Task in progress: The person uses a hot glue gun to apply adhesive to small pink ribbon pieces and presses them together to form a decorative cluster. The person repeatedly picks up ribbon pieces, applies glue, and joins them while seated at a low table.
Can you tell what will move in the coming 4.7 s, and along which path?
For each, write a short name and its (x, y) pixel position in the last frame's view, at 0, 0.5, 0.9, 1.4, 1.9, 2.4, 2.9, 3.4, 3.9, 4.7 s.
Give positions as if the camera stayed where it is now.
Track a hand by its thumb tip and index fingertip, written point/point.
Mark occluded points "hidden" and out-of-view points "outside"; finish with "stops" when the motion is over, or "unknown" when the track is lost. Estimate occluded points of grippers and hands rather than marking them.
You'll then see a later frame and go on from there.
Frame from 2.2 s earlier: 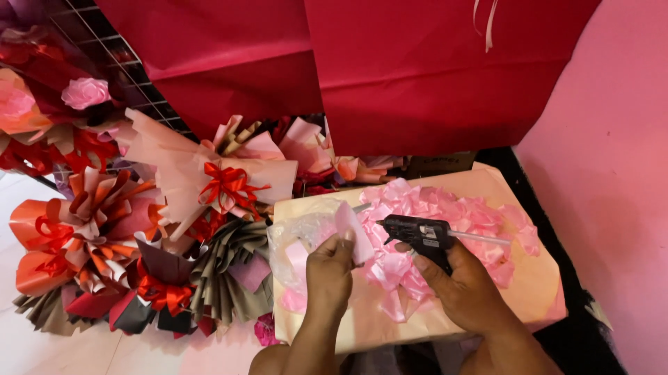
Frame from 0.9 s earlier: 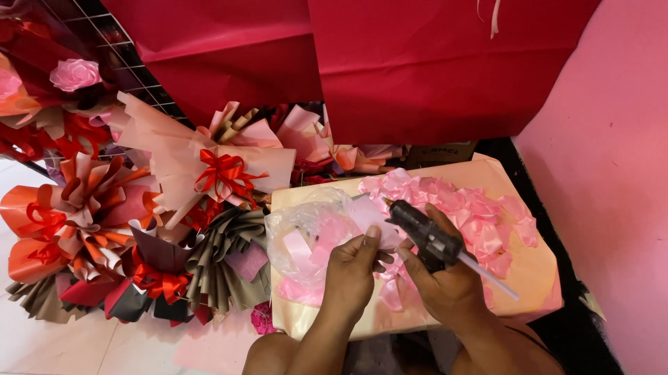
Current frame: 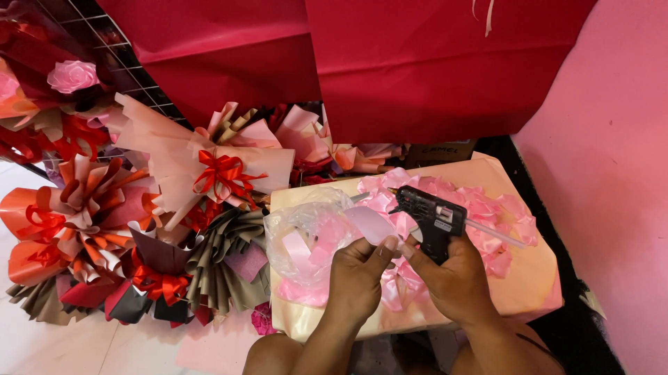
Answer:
black hot glue gun: (432, 216) (434, 213) (449, 209) (439, 222) (459, 209) (449, 209) (453, 207) (447, 207) (415, 230) (415, 236)
pink satin ribbon piece: (373, 224) (376, 226) (408, 258) (397, 267) (388, 251) (405, 253) (414, 250) (380, 242) (362, 226) (353, 219)
left hand: (394, 239)/(399, 249) (375, 230)/(391, 250) (404, 263)/(404, 278) (391, 259)/(413, 256) (397, 246)/(402, 259) (412, 249)/(418, 261) (303, 214)/(326, 261) (388, 242)/(392, 258) (363, 230)/(373, 218) (342, 218)/(363, 234)
right hand: (406, 245)/(411, 244) (412, 240)/(413, 239) (420, 245)/(420, 231) (421, 252)/(414, 242) (437, 244)/(423, 227) (425, 239)/(430, 236) (431, 238)/(437, 230) (443, 227)/(426, 234) (416, 255)/(406, 241) (417, 262)/(404, 249)

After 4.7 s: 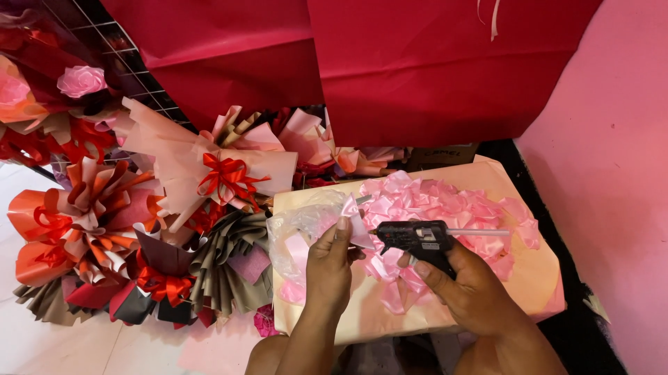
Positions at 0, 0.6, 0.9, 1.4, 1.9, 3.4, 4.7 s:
black hot glue gun: (416, 239) (427, 231) (460, 209) (455, 211) (439, 229) (472, 205) (422, 244)
pink satin ribbon piece: (355, 221) (356, 222) (408, 252) (415, 271) (407, 273) (428, 248) (386, 241)
left hand: (344, 220)/(365, 237) (344, 221)/(367, 227) (397, 251)/(415, 265) (414, 255)/(418, 269) (406, 249)/(418, 253) (316, 224)/(323, 251) (385, 236)/(393, 244)
right hand: (419, 264)/(406, 251) (427, 255)/(410, 236) (437, 239)/(438, 235) (426, 245)/(432, 241) (423, 257)/(416, 246) (446, 235)/(449, 233) (404, 256)/(452, 213)

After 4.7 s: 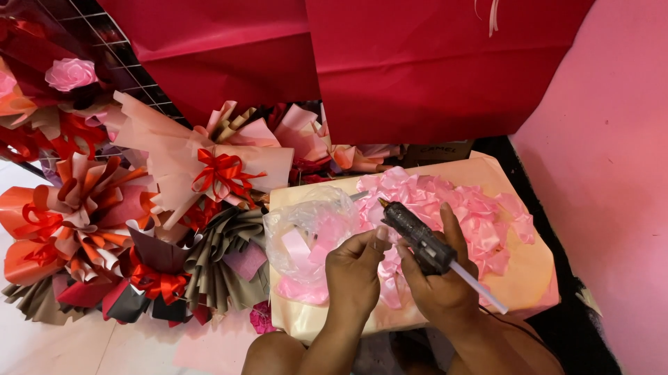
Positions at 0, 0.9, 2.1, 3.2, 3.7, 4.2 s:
black hot glue gun: (420, 239) (469, 207) (491, 196) (464, 197) (446, 201) (435, 205)
pink satin ribbon piece: (384, 235) (393, 224) hidden hidden hidden hidden
left hand: (383, 230)/(391, 239) (399, 240)/(400, 240) (389, 235)/(393, 215) (307, 234)/(298, 237) (288, 243)/(285, 256) (298, 225)/(296, 223)
right hand: (402, 250)/(450, 207) (433, 232)/(436, 237) (491, 212)/(470, 208) (447, 218)/(448, 231) (433, 222)/(434, 228) (425, 226)/(427, 229)

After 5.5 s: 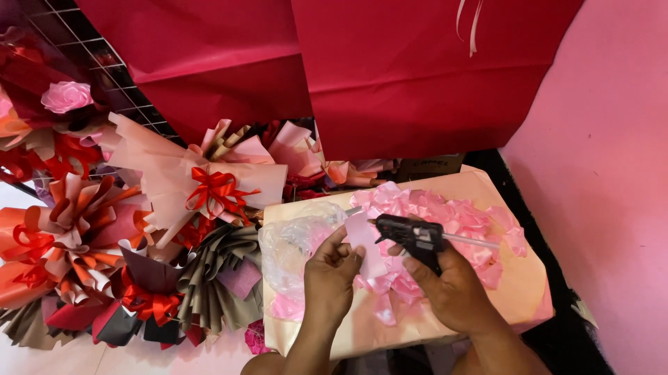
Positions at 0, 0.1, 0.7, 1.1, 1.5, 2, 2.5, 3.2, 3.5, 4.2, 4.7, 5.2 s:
black hot glue gun: (411, 234) (404, 238) (411, 232) (392, 252) (425, 237) (414, 243) (430, 226) (420, 226) (415, 229) (429, 225) (436, 239) (439, 236)
pink satin ribbon piece: (362, 237) (364, 240) (352, 235) (333, 228) (339, 233) (367, 239) (373, 243) (368, 235) (369, 235) (396, 279) (390, 286) (383, 268)
left hand: (360, 249)/(348, 229) (362, 252)/(349, 229) (351, 244)/(357, 239) (333, 234)/(344, 260) (338, 238)/(348, 263) (370, 250)/(381, 272) (388, 258)/(391, 271) (379, 257)/(385, 270) (367, 238)/(382, 257) (390, 282)/(388, 298) (388, 270)/(403, 284) (395, 268)/(401, 270)
right hand: (407, 259)/(399, 235) (401, 261)/(392, 256) (408, 255)/(398, 235) (394, 275)/(387, 255) (400, 268)/(422, 210) (392, 269)/(415, 222) (399, 260)/(409, 261) (398, 256)/(405, 255) (393, 257)/(398, 257) (408, 265)/(408, 246) (412, 268)/(406, 265) (417, 264)/(410, 253)

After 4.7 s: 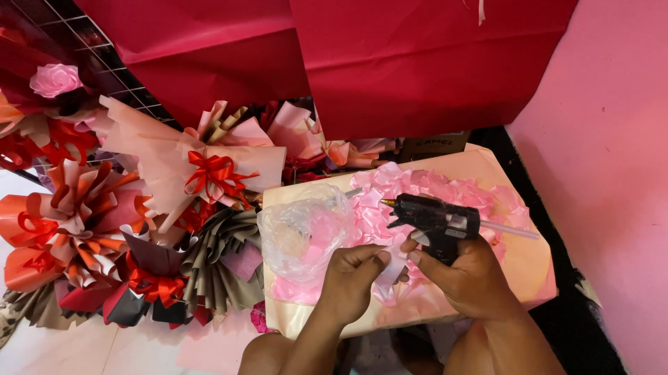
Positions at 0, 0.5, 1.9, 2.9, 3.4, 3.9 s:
black hot glue gun: (438, 221) (441, 218) (450, 197) (438, 201) (417, 215) (410, 221)
pink satin ribbon piece: (390, 269) (383, 251) (408, 242) (399, 241) (358, 221) (358, 219)
left hand: (388, 253)/(403, 267) (395, 250)/(401, 253) (321, 221)/(328, 234) (394, 249)/(393, 236) (347, 223)/(354, 225) (348, 224)/(354, 223)
right hand: (413, 251)/(407, 247) (418, 246)/(411, 236) (426, 229)/(436, 233) (414, 230)/(424, 235) (411, 243)/(404, 219) (406, 246)/(399, 234)

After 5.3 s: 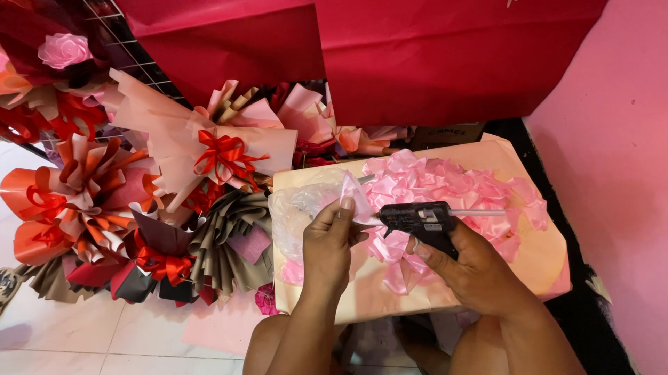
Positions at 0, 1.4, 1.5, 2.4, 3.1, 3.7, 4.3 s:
black hot glue gun: (420, 222) (439, 214) (432, 219) (455, 195) (427, 227) (444, 213) (487, 189)
pink satin ribbon piece: (356, 200) (409, 254) (405, 250) (415, 236) (393, 231) (406, 217) (394, 210)
left hand: (348, 202)/(359, 203) (401, 237)/(412, 239) (400, 235)/(413, 237) (422, 243)/(434, 224) (386, 219)/(395, 240) (405, 229)/(418, 247) (400, 226)/(406, 238)
right hand: (420, 247)/(409, 218) (417, 243)/(425, 230) (417, 243)/(418, 216) (432, 224)/(438, 220) (403, 254)/(440, 193) (417, 237)/(458, 189) (456, 208)/(451, 216)

